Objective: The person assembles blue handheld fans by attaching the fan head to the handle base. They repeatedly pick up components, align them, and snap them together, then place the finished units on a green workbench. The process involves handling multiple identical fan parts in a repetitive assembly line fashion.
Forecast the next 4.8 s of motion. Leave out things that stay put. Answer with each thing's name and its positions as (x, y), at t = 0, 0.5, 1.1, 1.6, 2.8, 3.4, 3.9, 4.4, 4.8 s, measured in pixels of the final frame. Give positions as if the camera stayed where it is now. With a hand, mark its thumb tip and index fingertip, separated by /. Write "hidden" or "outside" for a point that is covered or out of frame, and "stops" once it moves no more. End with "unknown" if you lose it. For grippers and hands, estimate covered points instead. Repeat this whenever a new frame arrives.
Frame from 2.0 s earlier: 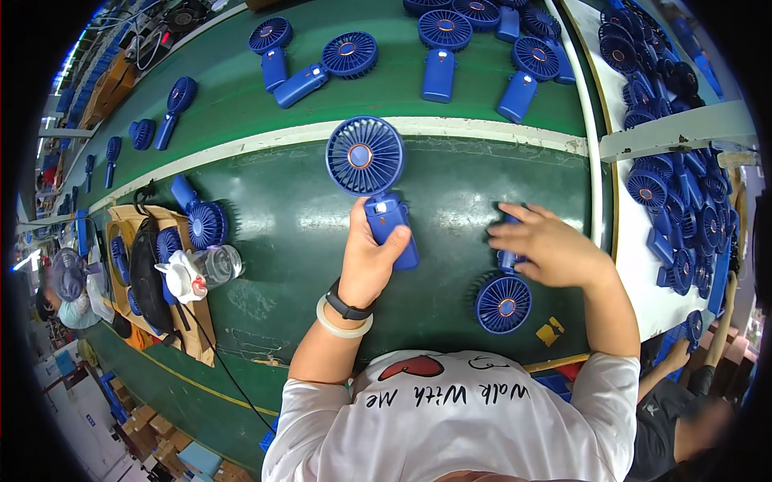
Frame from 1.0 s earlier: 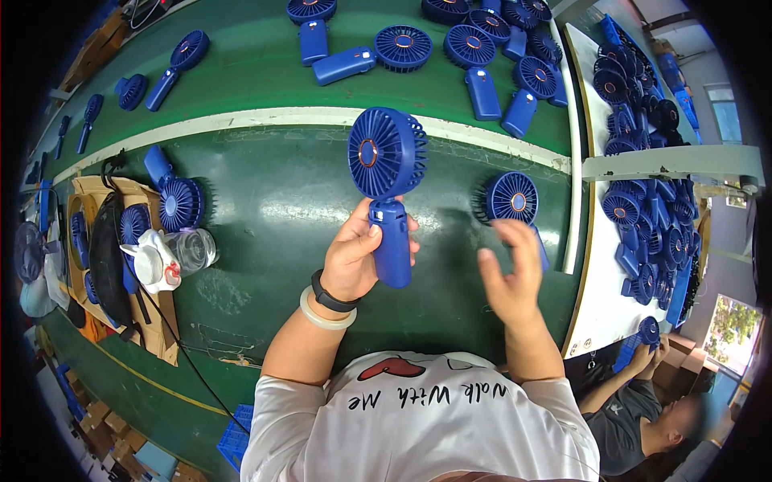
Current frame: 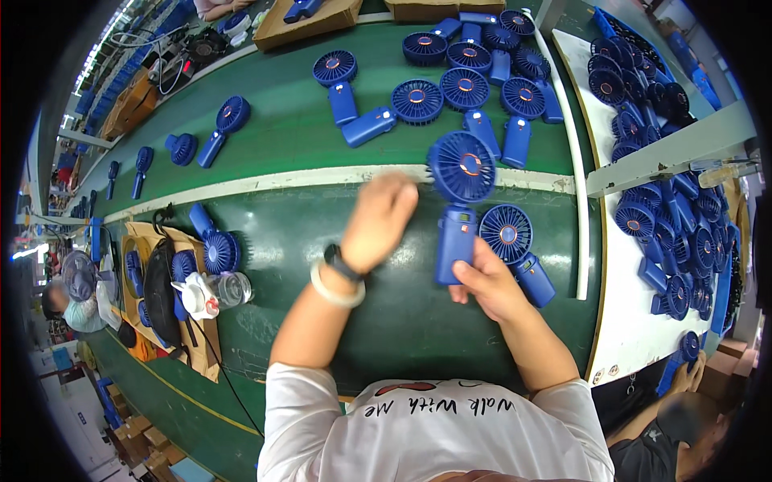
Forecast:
blue handheld fan: (458, 202) (518, 183) hidden hidden hidden hidden hidden hidden hidden
blue handheld fan: (396, 112) (379, 177) (355, 229) (359, 239) (356, 242) (343, 241) (329, 247) (334, 245) (348, 247)
blue handheld fan: (339, 84) (339, 84) (339, 84) (339, 84) (367, 193) (376, 193) (388, 209) (396, 205) (390, 165)
left hand: (416, 206)/(412, 177) (367, 207)/(378, 195) (338, 275)/(364, 245) (383, 281)/(361, 241) (357, 266)/(357, 241) (362, 272)/(350, 247) (374, 288)/(366, 267) (376, 293)/(363, 250) (384, 292)/(370, 267)
right hand: (453, 263)/(447, 239) (519, 229)/(511, 223) (400, 262)/(384, 235) (417, 174)/(423, 144) (431, 236)/(410, 195) (440, 205)/(403, 203) (405, 239)/(404, 216) (406, 236)/(405, 210) (397, 214)/(405, 173)

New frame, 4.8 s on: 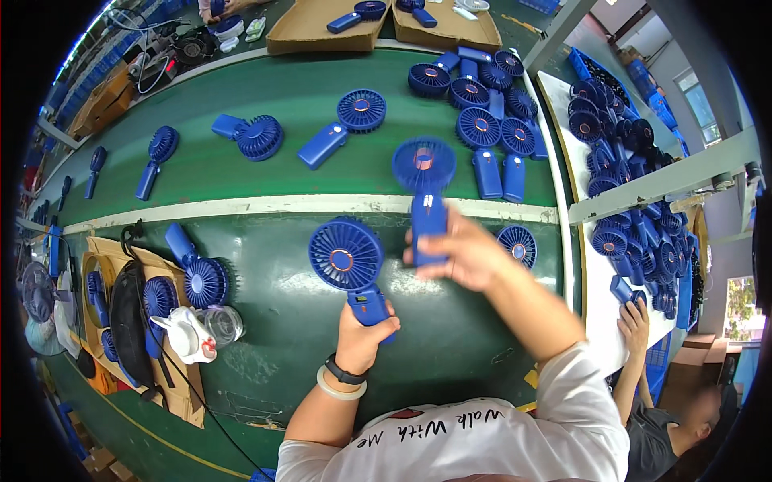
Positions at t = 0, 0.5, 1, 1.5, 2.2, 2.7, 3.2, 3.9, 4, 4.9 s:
blue handheld fan: (355, 276) (369, 275) (361, 273) (355, 276) (346, 276) (342, 276) (343, 281) (415, 316) (427, 330) (407, 283)
blue handheld fan: (427, 196) (468, 20) stops
blue handheld fan: (345, 125) (358, 124) (404, 160) (421, 223) (413, 237) (419, 233) (385, 259) (369, 244) (376, 249) (457, 92)
left hand: (397, 322)/(380, 297) (406, 320)/(391, 299) (400, 317)/(385, 297) (396, 319)/(381, 297) (392, 322)/(376, 296) (391, 322)/(376, 294) (380, 331)/(368, 266) (428, 332)/(414, 299) (426, 336)/(409, 303) (408, 317)/(395, 303)
right hand: (421, 244)/(420, 203) (342, 136)/(342, 116) (413, 173)/(401, 168) (461, 227)/(411, 232) (415, 266)/(408, 244) (415, 265)/(411, 238) (402, 295)/(392, 271) (375, 220)/(363, 176) (383, 226)/(371, 174) (482, 63)/(481, 62)

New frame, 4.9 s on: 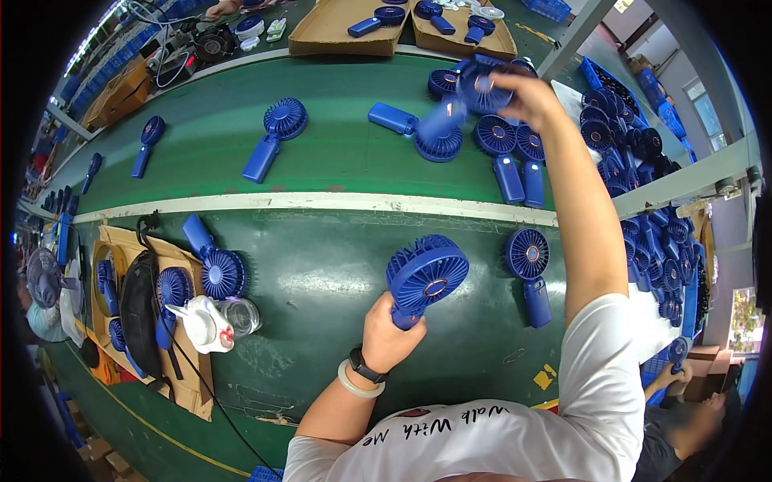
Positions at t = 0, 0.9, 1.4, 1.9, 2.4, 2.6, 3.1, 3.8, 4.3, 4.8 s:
blue handheld fan: (421, 282) (365, 285) (337, 276) (339, 269) (356, 272) (356, 272) (359, 277) (368, 279) (446, 299) (548, 263)
blue handheld fan: (468, 99) (441, 23) (441, 23) (441, 23) (441, 23) (441, 23) hidden hidden hidden hidden
blue handheld fan: (420, 131) (426, 195) (415, 266) (457, 232) (470, 223) (467, 222) (450, 253) (444, 251) (419, 249) (563, 285)
blue handheld fan: (276, 136) (276, 136) (276, 136) (276, 136) (276, 136) (276, 136) (276, 136) (276, 136) (276, 136) (419, 135)
left hand: (421, 316)/(409, 301) (404, 315)/(386, 297) (393, 306)/(367, 291) (392, 301)/(365, 285) (393, 317)/(379, 277) (390, 322)/(379, 279) (383, 330)/(384, 280) (394, 336)/(396, 268) (445, 345)/(422, 283) (405, 165)/(378, 148)
right hand: (493, 72)/(492, 71) (443, 226)/(429, 199) (446, 299)/(450, 261) (499, 257)/(454, 249) (512, 245)/(459, 229) (508, 246)/(456, 230) (454, 291)/(441, 261) (443, 286)/(441, 254) (415, 350)/(411, 295) (583, 306)/(530, 267)

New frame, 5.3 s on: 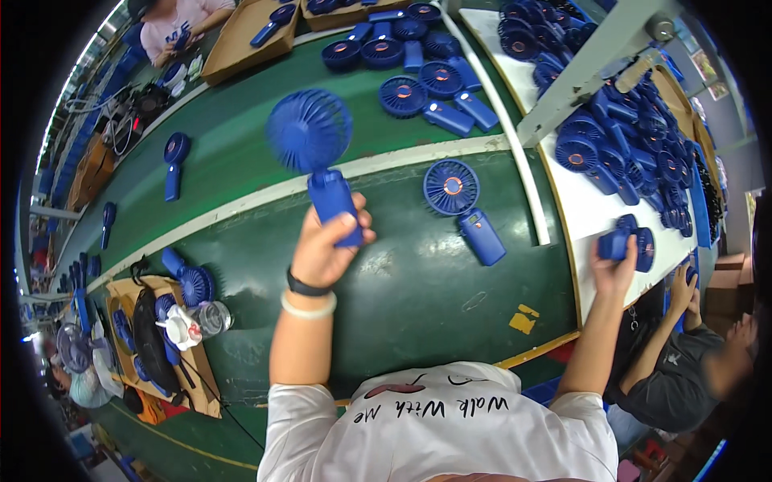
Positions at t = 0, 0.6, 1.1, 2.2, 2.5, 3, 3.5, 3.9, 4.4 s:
blue handheld fan: (462, 208) (458, 205) (490, 228) (371, 169) (375, 165) (374, 170) (379, 165) (382, 162) (333, 189)
blue handheld fan: (320, 164) (333, 205) (333, 201) (293, 188) (300, 189) (304, 188) (291, 190) stops
left hand: (348, 215)/(349, 191) (368, 247)/(363, 206) (374, 235)/(362, 205) (347, 225)/(335, 204) (339, 222)/(330, 205) (345, 224)/(327, 203) (343, 240)/(350, 229) (347, 241)/(350, 199) (337, 259)/(342, 208)
right hand: (632, 236)/(623, 231) (467, 252)/(481, 211) (521, 251)/(529, 228) (385, 197)/(384, 176) (385, 194)/(381, 176) (385, 199)/(378, 180) (387, 194)/(384, 177) (386, 191)/(385, 171) (440, 126)/(437, 95)

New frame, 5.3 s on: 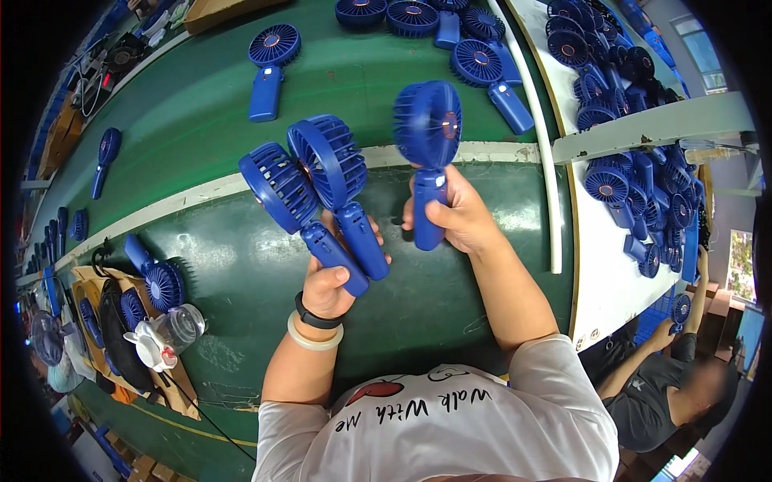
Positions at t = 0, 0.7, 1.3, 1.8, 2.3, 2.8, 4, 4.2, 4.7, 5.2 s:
blue handheld fan: (341, 193) (341, 191) (356, 208) (534, 250) (601, 268) (633, 289) (566, 286) (557, 292) (609, 283) (622, 250)
blue handheld fan: (302, 217) (303, 217) (312, 235) (533, 297) (576, 246) (620, 265) (535, 246) (530, 261) (642, 266) (626, 232)
blue handheld fan: (270, 69) (270, 69) (270, 69) (270, 69) (312, 49) (366, 186) (440, 266) (440, 266) (440, 260) (469, 270)
blue handheld fan: (428, 161) (420, 157) (426, 160) (565, 199) (629, 297) (654, 321) (586, 330) (581, 346) (601, 320) (620, 275)
left hand: (345, 274)/(344, 204) (361, 269)/(348, 200) (381, 284)/(362, 200) (478, 355)/(485, 285) (317, 80)/(311, 75) (341, 227)/(370, 203) (497, 345)/(503, 328) (492, 344)/(498, 331) (425, 296)/(409, 256) (413, 303)/(443, 269)
right hand: (428, 205)/(411, 169) (416, 193)/(412, 163) (416, 193)/(412, 161) (516, 349)/(497, 264) (619, 311)/(577, 248) (637, 337)/(624, 282) (544, 349)/(530, 250) (537, 364)/(526, 252) (583, 342)/(598, 288) (623, 279)/(642, 250)

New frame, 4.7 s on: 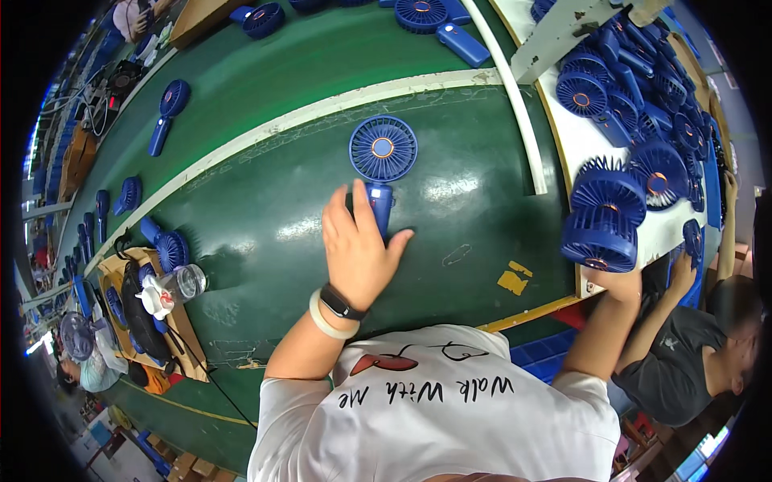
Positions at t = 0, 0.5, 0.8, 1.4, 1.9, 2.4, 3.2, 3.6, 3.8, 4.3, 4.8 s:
blue handheld fan: (607, 202) (629, 181) (632, 184) (628, 181) (628, 181) (628, 181) hidden hidden hidden hidden hidden
blue handheld fan: (639, 176) (628, 159) (631, 157) (628, 154) (628, 154) (628, 154) hidden hidden hidden hidden hidden
blue handheld fan: (380, 174) (381, 161) (366, 152) (374, 153) (362, 128) (368, 138) hidden hidden hidden hidden hidden
blue handheld fan: (600, 241) (628, 206) (635, 211) (629, 207) (629, 207) hidden hidden hidden hidden hidden hidden
blue handheld fan: (169, 114) (169, 114) (169, 114) (169, 114) (169, 114) (142, 143) (180, 144) (212, 157) (206, 158) (192, 164) (176, 144)
blue handheld fan: outside outside outside outside outside outside (286, 21) (269, 93) (280, 87) (372, 74) (384, 81)
left hand: (395, 228)/(362, 182) (353, 215)/(391, 187) (349, 219)/(386, 181) (344, 191)/(385, 178) (233, 95)/(218, 84) (250, 167)/(269, 138) (265, 194)/(288, 161) (305, 200)/(298, 165) (304, 192)/(294, 166) (291, 191)/(288, 170) (296, 190)/(284, 164)
right hand: (586, 275)/(596, 211) (635, 214)/(650, 177) (652, 219)/(667, 190) (397, 205)/(437, 110) (384, 122)/(375, 128) (422, 146)/(404, 151) (280, 45)/(275, 12) (265, 99)/(260, 82) (296, 106)/(264, 76) (373, 65)/(334, 85) (401, 73)/(343, 88)

